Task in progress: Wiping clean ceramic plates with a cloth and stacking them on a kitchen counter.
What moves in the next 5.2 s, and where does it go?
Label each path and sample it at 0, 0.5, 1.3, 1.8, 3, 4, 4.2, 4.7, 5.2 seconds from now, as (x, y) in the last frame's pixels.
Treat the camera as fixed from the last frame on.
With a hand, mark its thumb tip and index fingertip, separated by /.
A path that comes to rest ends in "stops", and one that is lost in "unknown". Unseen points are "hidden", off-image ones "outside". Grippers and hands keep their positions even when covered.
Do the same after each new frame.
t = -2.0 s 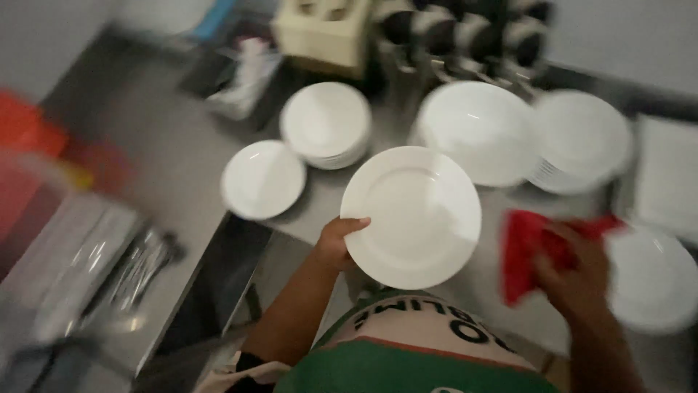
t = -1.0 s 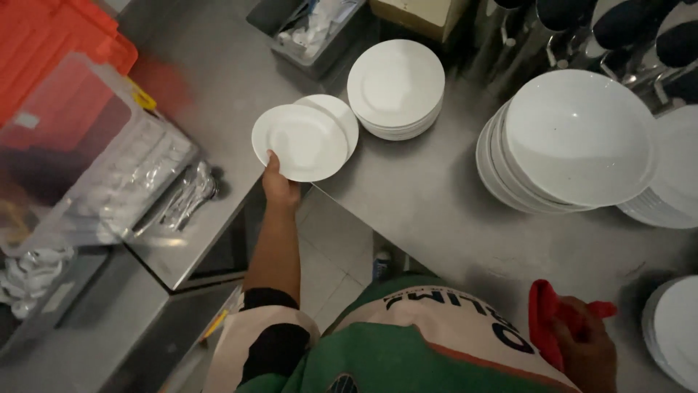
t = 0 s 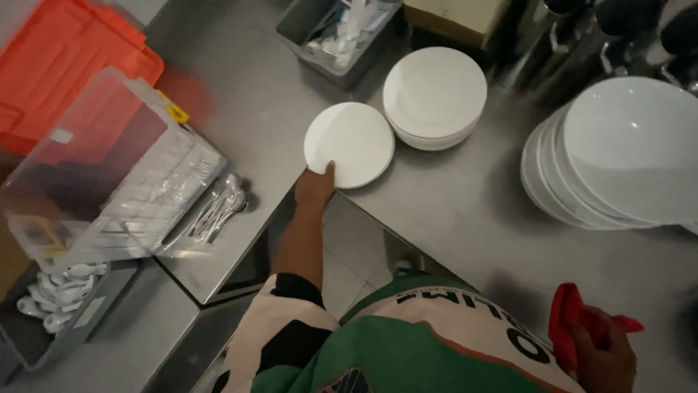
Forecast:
round white plate: outside outside outside outside outside (599, 254) (537, 236) (512, 210) (499, 187)
red cloth: (577, 325) (575, 314) (648, 375) outside outside (554, 244) (522, 235) (500, 212) (531, 172)
left hand: (333, 162)/(317, 172) (344, 169)/(319, 180) (587, 290)/(567, 281) outside outside/(692, 273) (482, 197)/(510, 194) (461, 185)/(487, 187) (472, 172)/(498, 181) (454, 153)/(491, 165)
right hand: (574, 321)/(590, 312) (560, 309)/(557, 292) (608, 392)/(611, 357) outside outside (578, 249)/(617, 196) (568, 230)/(623, 185) (521, 204)/(527, 181) (496, 194)/(538, 161)

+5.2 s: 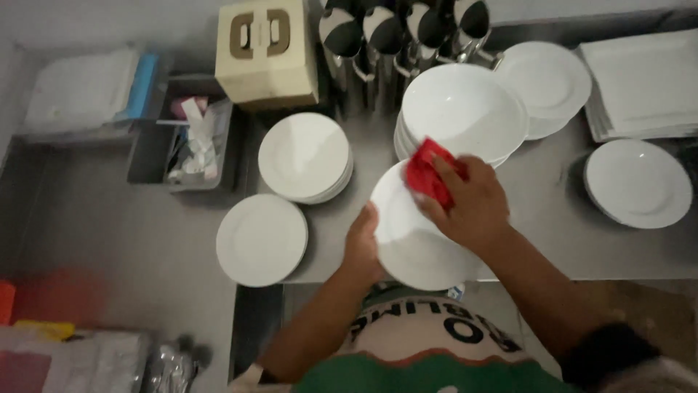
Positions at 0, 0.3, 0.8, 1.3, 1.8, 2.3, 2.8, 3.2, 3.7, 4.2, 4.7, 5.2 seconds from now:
round white plate: (428, 224) (397, 195) (380, 183) (394, 190) (403, 193) (424, 229) (412, 220) (386, 208) (389, 213) (403, 237) (417, 226) (420, 222)
red cloth: (432, 175) (399, 226) (394, 237) (379, 239) (374, 214) (390, 181) (438, 178) (433, 202) (421, 190) (415, 184) (421, 178) (420, 172)
left hand: (368, 200)/(401, 189) (338, 180)/(368, 171) (323, 172)/(344, 157) (334, 180)/(363, 172) (338, 191)/(360, 180) (368, 198)/(388, 193) (365, 202)/(378, 192) (328, 192)/(353, 180) (337, 194)/(355, 189) (350, 207)/(369, 208) (367, 198)/(390, 195) (369, 198)/(385, 198)
right hand: (420, 206)/(431, 163) (394, 241)/(394, 207) (382, 251)/(386, 213) (378, 265)/(372, 226) (370, 247)/(370, 205) (387, 208)/(389, 172) (423, 204)/(431, 172) (422, 223)/(428, 191) (411, 215)/(414, 183) (406, 210)/(408, 177) (404, 201)/(413, 168) (404, 196)/(418, 158)

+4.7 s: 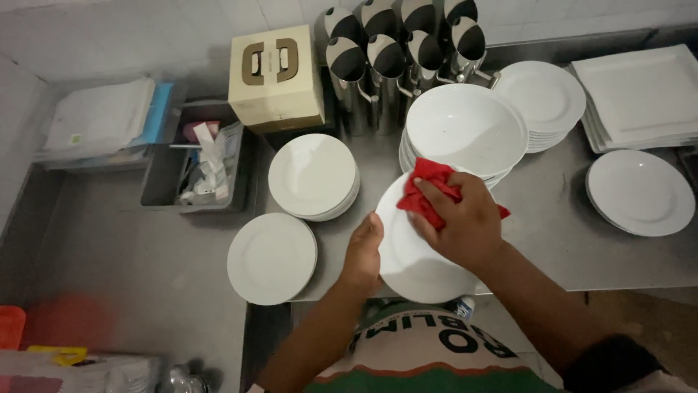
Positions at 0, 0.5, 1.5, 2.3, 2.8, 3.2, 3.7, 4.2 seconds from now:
round white plate: (432, 236) (433, 232) (416, 216) (407, 212) (422, 230) (425, 240) (398, 227) (472, 230)
red cloth: (430, 191) (429, 186) (441, 190) (382, 224) (401, 206) (432, 214) (480, 255) (560, 238)
left hand: (380, 212)/(401, 208) (381, 212)/(396, 212) (361, 207)/(373, 199) (348, 202)/(372, 194) (364, 212)/(384, 206) (363, 222)/(394, 211) (331, 218)/(366, 200) (390, 201)/(381, 183)
right hand: (415, 214)/(422, 182) (415, 209)/(427, 173) (425, 206)/(438, 175) (382, 251)/(383, 219) (391, 237)/(404, 200) (419, 235)/(428, 199) (486, 255)/(477, 238) (503, 230)/(509, 211)

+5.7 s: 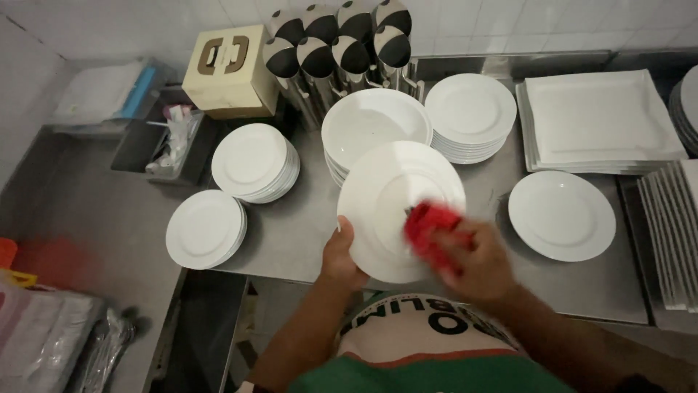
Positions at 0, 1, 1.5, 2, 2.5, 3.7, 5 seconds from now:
round white plate: (401, 212) (400, 203) (396, 219) (374, 187) (410, 221) (412, 225) (420, 225)
red cloth: (434, 234) (381, 171) (423, 167) (410, 224) (377, 189) (406, 179) (448, 175)
left hand: (345, 215)/(380, 195) (337, 177)/(383, 170) (342, 186)/(386, 187) (309, 161)/(361, 159) (342, 189)/(382, 187) (359, 185)/(406, 186) (368, 182)/(413, 188)
right hand: (434, 260)/(438, 230) (369, 200)/(380, 168) (407, 188)/(422, 162) (403, 250)/(406, 216) (363, 218)/(367, 182) (392, 209)/(401, 173) (432, 202)/(447, 169)

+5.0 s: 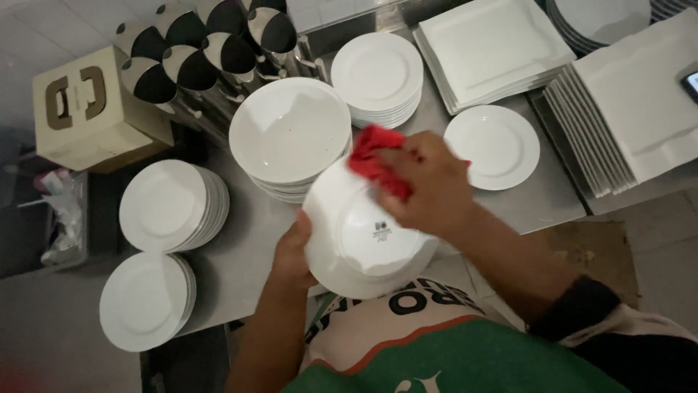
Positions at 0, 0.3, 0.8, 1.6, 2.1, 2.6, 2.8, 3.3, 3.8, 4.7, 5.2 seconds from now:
round white plate: (371, 225) (354, 209) (378, 212) (366, 185) (387, 209) (371, 203) (393, 211) (382, 211) (355, 187) (375, 201) (359, 189)
red cloth: (380, 160) (350, 244) (342, 200) (358, 218) (355, 182) (409, 183) (383, 167) (414, 180) (389, 214) (409, 184) (388, 222)
left hand: (301, 201)/(350, 188) (282, 200)/(332, 184) (306, 199)/(348, 186) (291, 185)/(334, 164) (318, 197)/(355, 187) (297, 198)/(345, 176) (320, 195)/(371, 181) (312, 199)/(361, 182) (277, 192)/(326, 162) (298, 195)/(353, 175) (278, 188)/(335, 159)
right hand: (374, 193)/(376, 155) (348, 277)/(339, 243) (342, 238)/(334, 200) (354, 248)/(345, 215) (354, 221)/(350, 181) (405, 214)/(402, 179) (375, 202)/(374, 166) (406, 209)/(407, 175) (387, 246)/(380, 211) (405, 213)/(403, 179) (384, 252)/(376, 222)

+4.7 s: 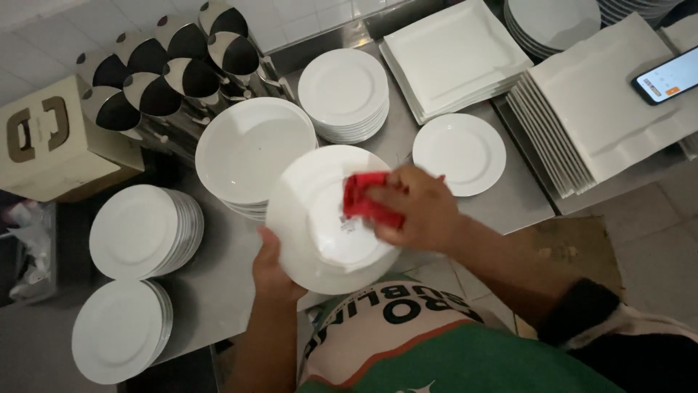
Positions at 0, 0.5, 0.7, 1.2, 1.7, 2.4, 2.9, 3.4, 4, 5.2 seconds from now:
round white plate: (335, 219) (318, 208) (347, 223) (325, 204) (332, 215) (326, 222) (329, 222) (330, 211) (356, 237) (296, 277)
red cloth: (372, 199) (352, 238) (373, 181) (356, 220) (343, 240) (369, 220) (351, 244) (324, 244) (318, 180) (275, 215)
left hand: (256, 218)/(311, 195) (236, 212)/(292, 180) (274, 220)/(318, 197) (253, 211)/(304, 184) (258, 210)/(308, 186) (253, 219)/(306, 196) (256, 222)/(305, 197) (263, 223)/(302, 195) (310, 229)/(329, 221) (261, 280)/(277, 262)
right hand: (371, 227)/(365, 194) (350, 268)/(339, 239) (364, 214)/(360, 181) (363, 255)/(351, 223) (342, 267)/(332, 241) (376, 254)/(364, 217) (356, 269)/(343, 243) (329, 276)/(317, 244) (326, 200)/(315, 170) (273, 247)/(263, 217)

